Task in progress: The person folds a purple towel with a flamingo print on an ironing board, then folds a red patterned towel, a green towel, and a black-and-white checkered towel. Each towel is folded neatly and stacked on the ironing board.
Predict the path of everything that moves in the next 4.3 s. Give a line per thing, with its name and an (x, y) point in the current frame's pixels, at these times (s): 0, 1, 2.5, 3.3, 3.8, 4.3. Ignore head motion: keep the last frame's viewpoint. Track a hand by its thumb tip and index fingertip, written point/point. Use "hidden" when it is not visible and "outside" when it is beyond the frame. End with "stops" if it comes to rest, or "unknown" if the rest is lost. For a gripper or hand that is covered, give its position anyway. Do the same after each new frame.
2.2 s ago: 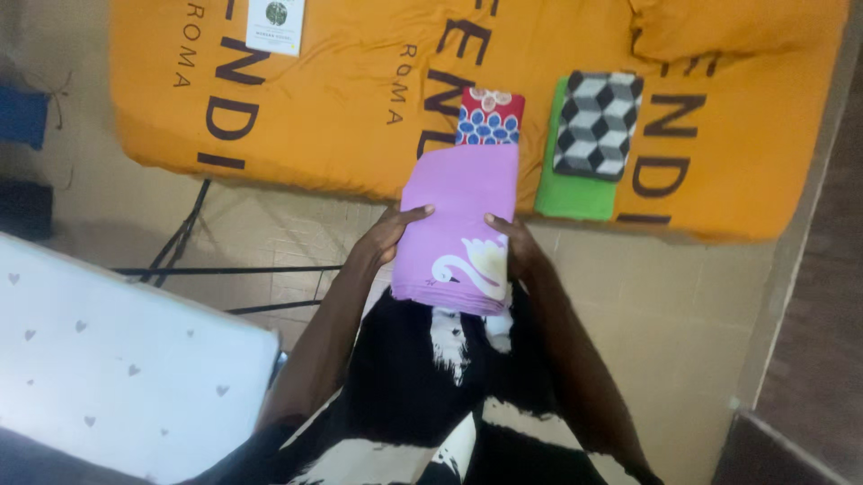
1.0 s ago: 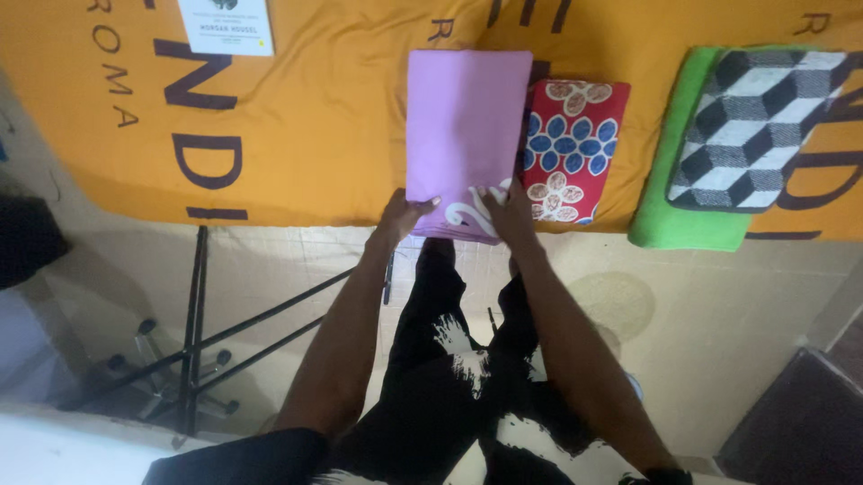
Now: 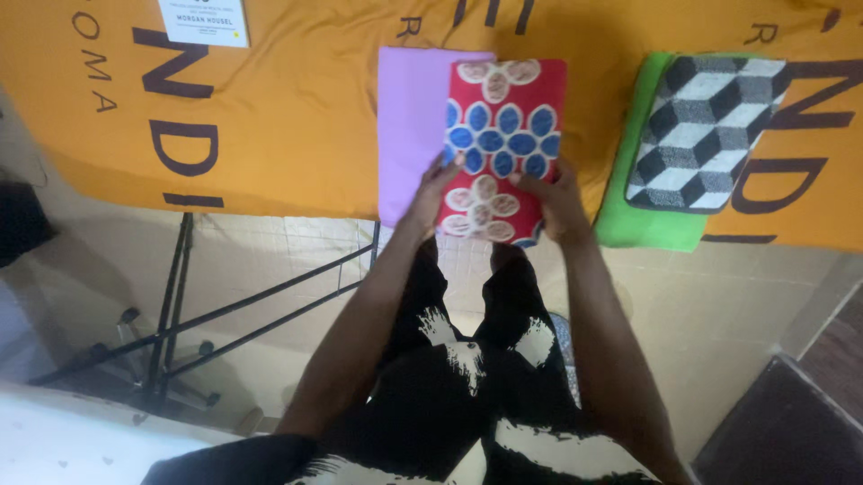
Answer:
purple towel with swan print: (415, 135) (444, 160) (435, 145) (448, 123) stops
red floral patterned towel: (503, 148) (449, 147) (435, 133) (548, 134) (542, 127) (542, 127)
left hand: (458, 163)/(459, 151) (426, 156)/(407, 146) (416, 154)/(380, 127) (497, 177)/(491, 132) (471, 165)/(460, 147) (435, 132)/(428, 124)
right hand: (514, 179)/(521, 155) (467, 165)/(491, 137) (462, 167)/(490, 141) (555, 168)/(573, 136) (564, 179)/(583, 145) (477, 149)/(509, 115)

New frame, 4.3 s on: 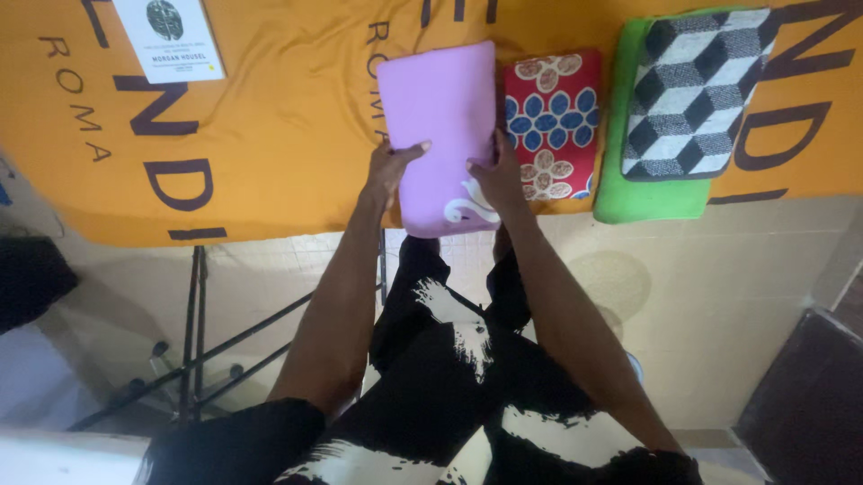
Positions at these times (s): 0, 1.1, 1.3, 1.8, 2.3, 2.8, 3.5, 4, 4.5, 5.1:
purple towel with swan print: (442, 137) outside outside outside outside outside outside outside outside outside
left hand: (425, 147)/(419, 140) outside outside outside outside outside outside outside outside outside
right hand: (469, 160)/(497, 125) outside/(229, 471) outside outside outside outside outside outside outside outside

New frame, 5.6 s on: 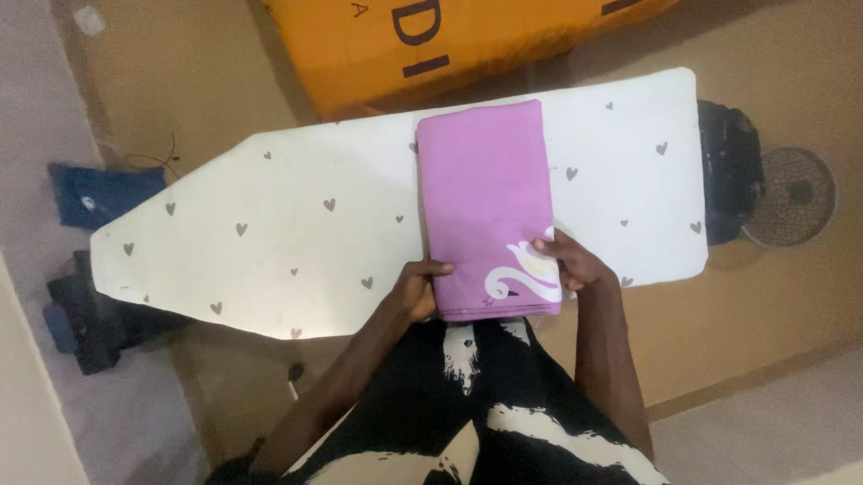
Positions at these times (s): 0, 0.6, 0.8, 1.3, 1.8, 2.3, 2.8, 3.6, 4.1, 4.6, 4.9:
purple towel with swan print: (488, 210) (479, 206) (482, 208) (481, 189) stops
left hand: (450, 269)/(455, 250) (470, 269)/(446, 242) (476, 270)/(428, 231) (471, 178)/(456, 142) (471, 192)/(460, 153) (474, 221)/(455, 184) (466, 251)/(443, 201) (480, 168)/(447, 122) (585, 226)/(589, 183) (732, 273)/(763, 241) (821, 273)/(860, 245)
right hand: (532, 240)/(522, 227) (513, 269)/(525, 235) (528, 264)/(544, 224) (477, 182)/(501, 133) (484, 211)/(493, 167) (484, 247)/(495, 198) (485, 221)/(505, 174) (506, 143)/(542, 108) (622, 261)/(653, 246) (768, 329)/(796, 314) outside

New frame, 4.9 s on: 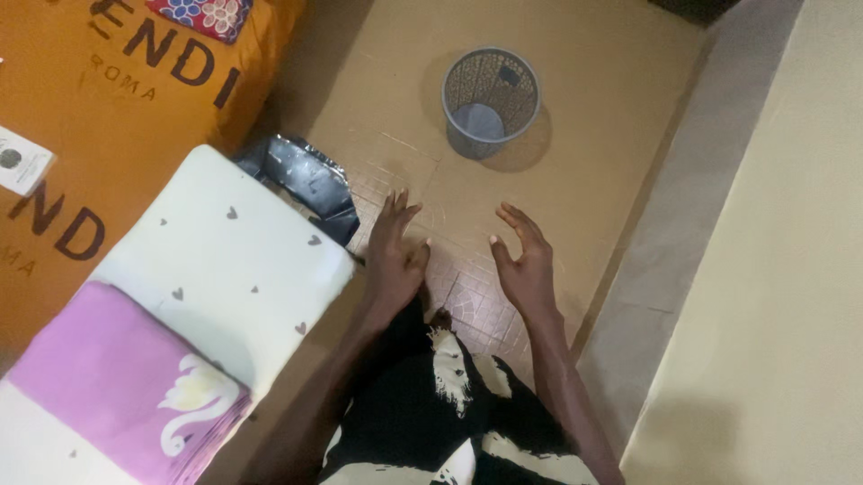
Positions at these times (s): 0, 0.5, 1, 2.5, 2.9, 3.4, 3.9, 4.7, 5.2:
red floral patterned towel: (200, 13) (200, 13) (200, 13) (263, 27) (267, 35) (249, 1) (217, 9) (415, 247) (434, 350)
left hand: (424, 242)/(415, 208) (420, 100)/(401, 67) (334, 18)/(301, 2) (260, 42)/(261, 47) (258, 41)/(265, 54) (224, 0)/(242, 5) (211, 8)/(209, 15) (439, 257)/(426, 266) (471, 374)/(454, 378)
right hand: (492, 241)/(498, 210) (485, 85)/(483, 56) outside (273, 19)/(265, 0) (268, 19)/(272, 13) outside outside (398, 222)/(394, 250) (416, 342)/(419, 357)

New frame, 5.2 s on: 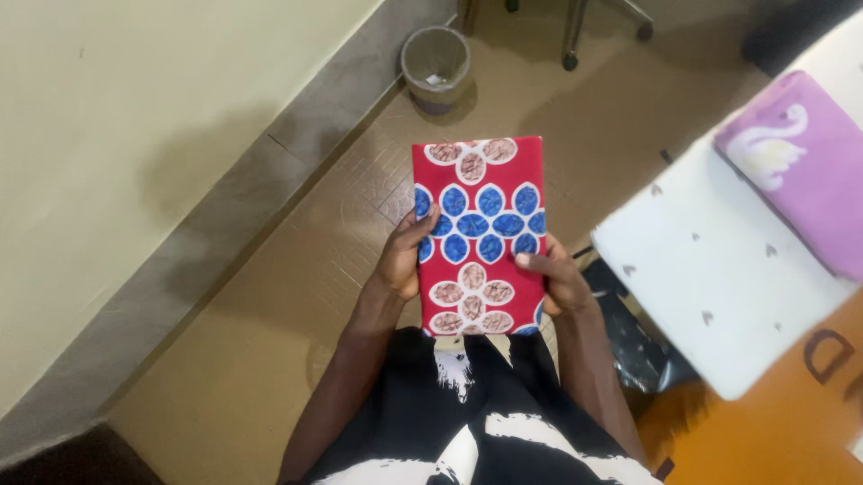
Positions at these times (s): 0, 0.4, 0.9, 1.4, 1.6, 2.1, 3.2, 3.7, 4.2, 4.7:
red floral patterned towel: (480, 234) (480, 113) (526, 53) (615, 51) (656, 42) (703, 79) (695, 87) (704, 99) stops
left hand: (434, 208)/(455, 197) (442, 80)/(461, 86) (511, 8)/(513, 32) (612, 13)/(620, 22) outside/(679, 15) (745, 37)/(729, 54) (707, 58)/(729, 64) (714, 77)/(740, 93) (702, 89)/(733, 101) (681, 76)/(711, 91)
right hand: (517, 256)/(504, 227) (511, 127)/(506, 111) (555, 64)/(548, 65) (626, 70)/(631, 71) (652, 66)/(657, 73) (690, 89)/(691, 117) (680, 96)/(704, 133) (699, 85)/(731, 105) (699, 93)/(721, 124) (695, 109)/(719, 132)

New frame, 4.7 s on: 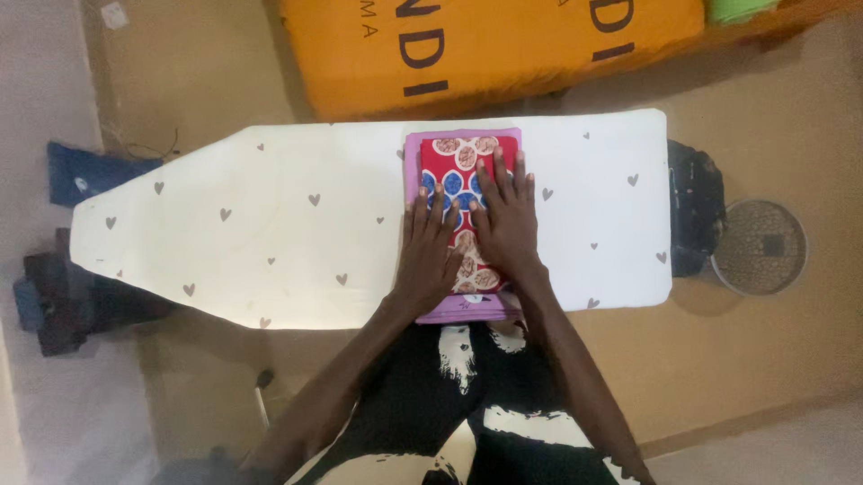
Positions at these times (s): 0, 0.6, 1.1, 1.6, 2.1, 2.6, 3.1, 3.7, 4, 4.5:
green towel: (740, 9) (740, 9) (740, 9) (740, 9) (740, 9) (740, 9) (740, 9) (740, 9) (740, 9) (690, 32)
left hand: (464, 244)/(453, 202) (496, 250)/(480, 197) (630, 289)/(624, 258) (781, 331)/(782, 302) (845, 250)/(841, 226) outside (830, 65)/(804, 57) (745, 4)/(727, 5) (693, 15)/(682, 19) (645, 33)/(630, 41)
right hand: (475, 203)/(482, 164) (508, 256)/(541, 225) (664, 315)/(691, 299) (810, 384)/(830, 371) outside outside outside outside (735, 4)/outside (677, 28)/(691, 16)

